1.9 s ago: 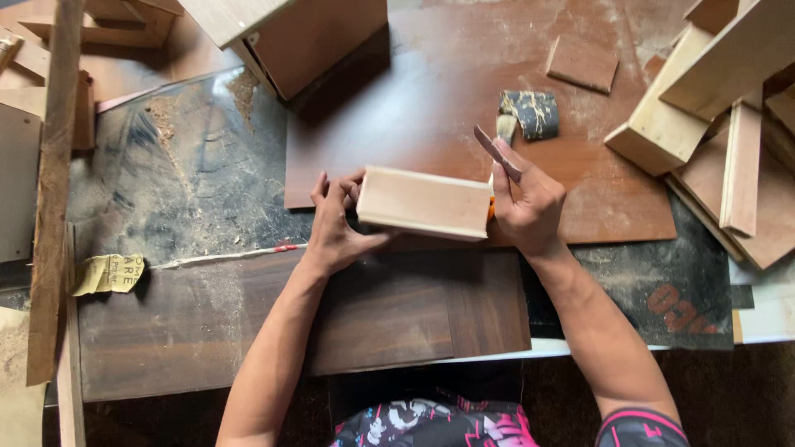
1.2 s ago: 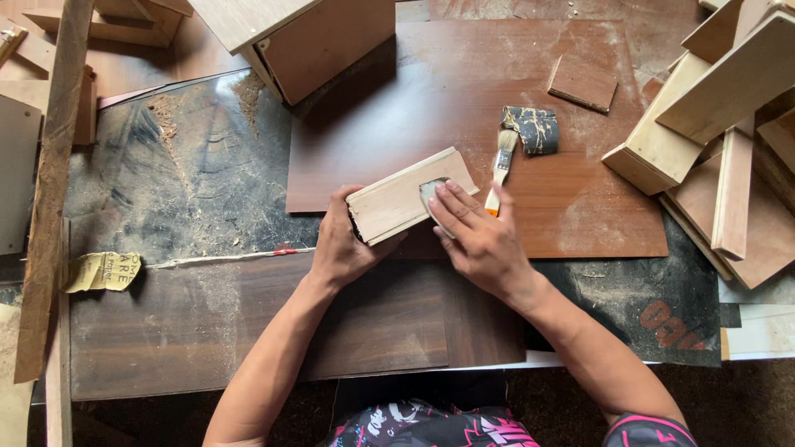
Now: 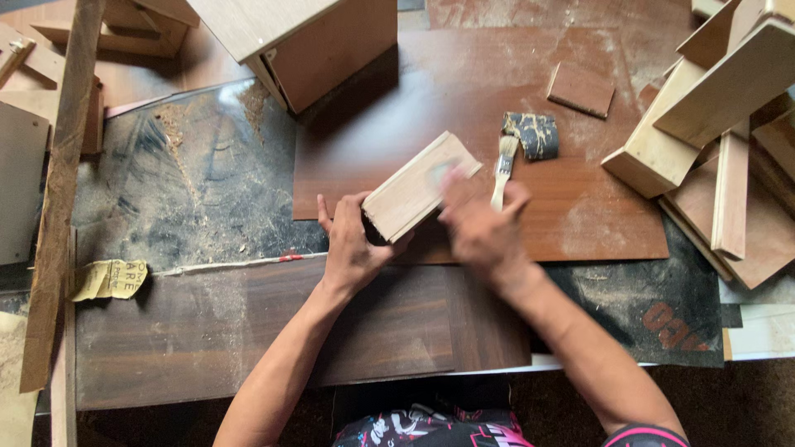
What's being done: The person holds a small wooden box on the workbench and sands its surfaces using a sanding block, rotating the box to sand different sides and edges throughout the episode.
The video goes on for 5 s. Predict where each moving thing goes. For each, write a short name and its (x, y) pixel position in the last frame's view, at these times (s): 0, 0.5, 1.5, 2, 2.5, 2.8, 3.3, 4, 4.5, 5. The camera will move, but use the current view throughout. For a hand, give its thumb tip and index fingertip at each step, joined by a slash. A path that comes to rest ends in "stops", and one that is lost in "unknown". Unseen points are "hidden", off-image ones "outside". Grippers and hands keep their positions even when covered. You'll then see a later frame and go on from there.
small grey sandpaper pad: (445, 179) (389, 225) (401, 212) (401, 215) (438, 182) (436, 183) (408, 201) (422, 179) (404, 203) (455, 148)
right hand: (444, 213)/(434, 185) (417, 240)/(403, 215) (422, 228)/(408, 198) (423, 231)/(408, 205) (431, 222)/(421, 197) (434, 218)/(420, 199) (422, 218)/(412, 198) (441, 207)/(422, 190) (430, 215)/(411, 193) (449, 195)/(427, 169)

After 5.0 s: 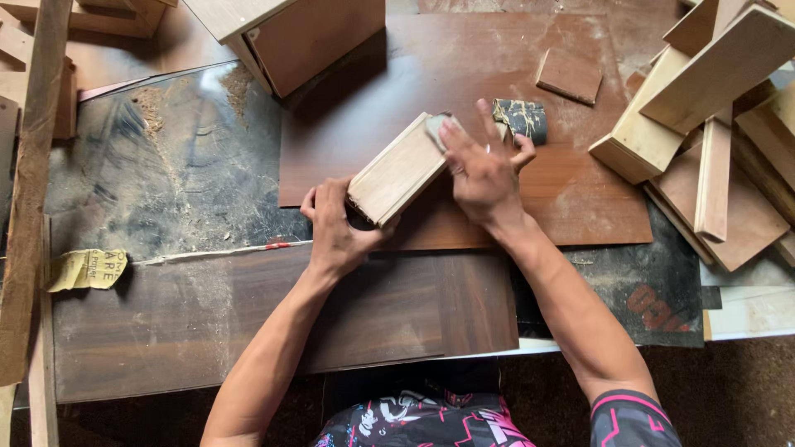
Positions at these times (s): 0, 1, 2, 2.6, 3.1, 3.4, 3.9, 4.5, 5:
small grey sandpaper pad: (443, 134) (372, 196) (435, 142) (372, 203) (423, 147) (387, 185) (454, 124) (359, 188) (409, 138)
left hand: (397, 223)/(357, 179) (395, 218)/(353, 165) (397, 218)/(355, 168) (390, 218)/(355, 168) (394, 219)/(356, 168) (397, 222)/(354, 171) (390, 223)/(353, 172) (383, 222)/(351, 172) (384, 225)/(331, 167)
right hand: (438, 183)/(416, 156) (401, 208)/(385, 186) (437, 175)/(415, 153) (400, 214)/(384, 192) (427, 181)/(399, 159) (390, 214)/(391, 169) (404, 191)/(426, 139) (367, 246)/(377, 181) (369, 215)/(388, 161)

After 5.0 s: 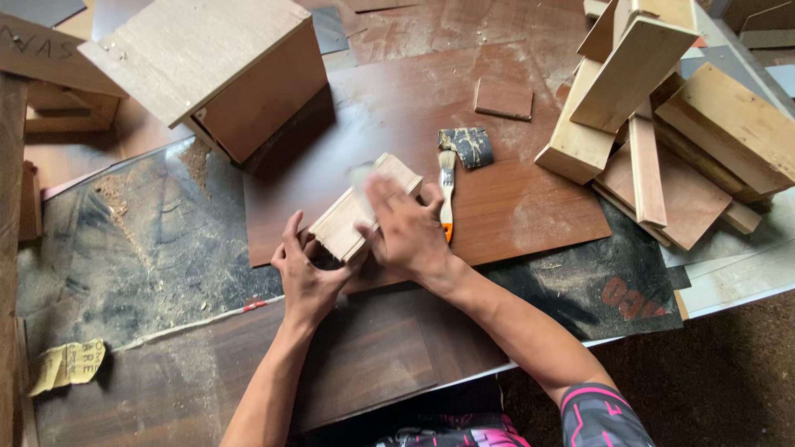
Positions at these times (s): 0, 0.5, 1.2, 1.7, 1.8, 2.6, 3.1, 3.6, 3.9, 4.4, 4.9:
small grey sandpaper pad: (365, 180) (328, 233) (348, 208) (330, 233) (389, 166) (396, 172) (399, 172) (350, 237) (371, 214) (377, 207) (367, 211)
left hand: (360, 264)/(299, 218) (351, 266)/(311, 213) (363, 268)/(319, 221) stops
right hand: (340, 259)/(351, 204) (337, 276)/(340, 222) (348, 272)/(359, 199) (350, 280)/(347, 213) (353, 247)/(368, 188) (370, 235)/(382, 183) (379, 257)/(392, 191) (371, 293)/(359, 229) (376, 282)/(371, 216) (379, 262)/(375, 212) (378, 267)/(364, 217)

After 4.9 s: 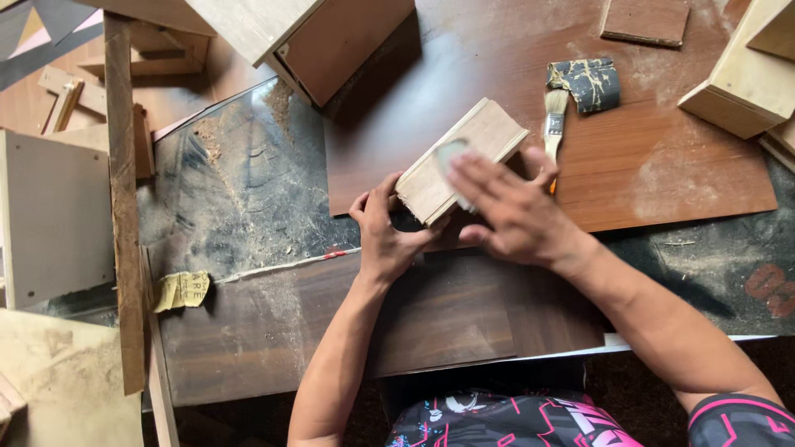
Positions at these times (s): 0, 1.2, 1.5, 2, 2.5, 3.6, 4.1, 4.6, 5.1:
small grey sandpaper pad: (455, 164) (467, 156) (453, 167) (446, 174) (469, 152) (435, 179) (440, 172) (504, 118) (503, 119)
right hand: (463, 228)/(450, 170) (472, 229)/(461, 168) (464, 235)/(454, 174) (455, 235)/(446, 183) (455, 221)/(453, 171) (447, 248)/(443, 178) (448, 243)/(446, 172) (467, 202)/(478, 140) (461, 213)/(478, 136)

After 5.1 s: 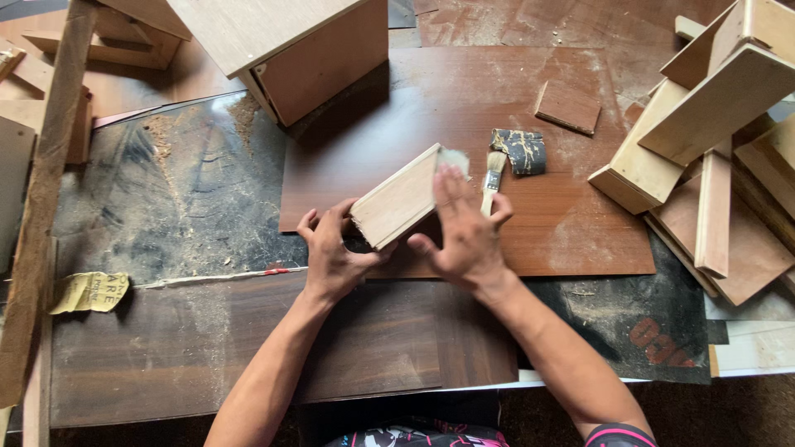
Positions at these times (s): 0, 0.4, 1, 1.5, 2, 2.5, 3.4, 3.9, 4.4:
small grey sandpaper pad: (452, 166) (462, 162) (403, 203) (389, 205) (413, 188) (453, 169) (460, 156) (445, 167) (417, 192)
right hand: (406, 245)/(429, 177) (418, 234)/(437, 174) (395, 273)/(404, 203) (386, 275)/(396, 208) (396, 259)/(404, 200) (407, 245)/(420, 188) (407, 242)/(427, 178) (410, 247)/(422, 185) (407, 253)/(414, 195)

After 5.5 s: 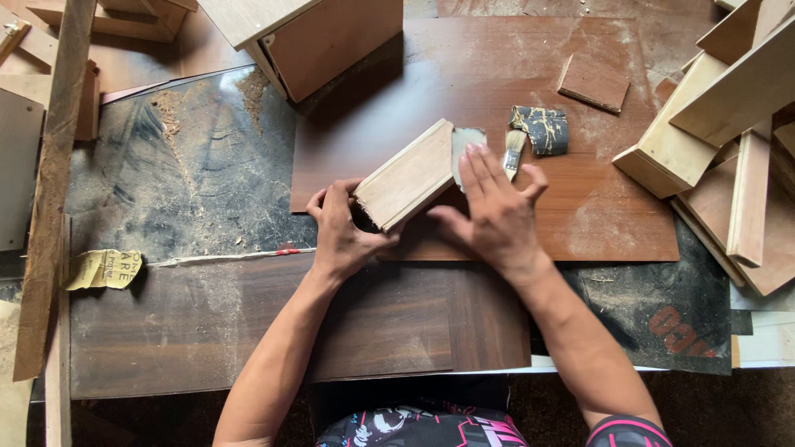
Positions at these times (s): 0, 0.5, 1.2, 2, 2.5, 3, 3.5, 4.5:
small light wooden box: (411, 175) (417, 178) (417, 178) (411, 178) (418, 177) (425, 179) (433, 176) (427, 187)
small grey sandpaper pad: (468, 148) (441, 166) (428, 171) (456, 148) (455, 148) (411, 182) (385, 202) (456, 148)
left hand: (398, 233)/(365, 183) (401, 238)/(367, 185) (405, 235)/(367, 188) (404, 232)/(365, 186) (411, 236)/(370, 186) (411, 241)/(371, 186) (414, 239)/(374, 183) (422, 238)/(343, 162)
right hand: (444, 203)/(461, 164) (438, 202)/(437, 170) (437, 206)/(430, 170) (442, 194)/(438, 162) (423, 209)/(432, 163) (404, 248)/(422, 176) (391, 266)/(399, 194) (414, 214)/(432, 157)

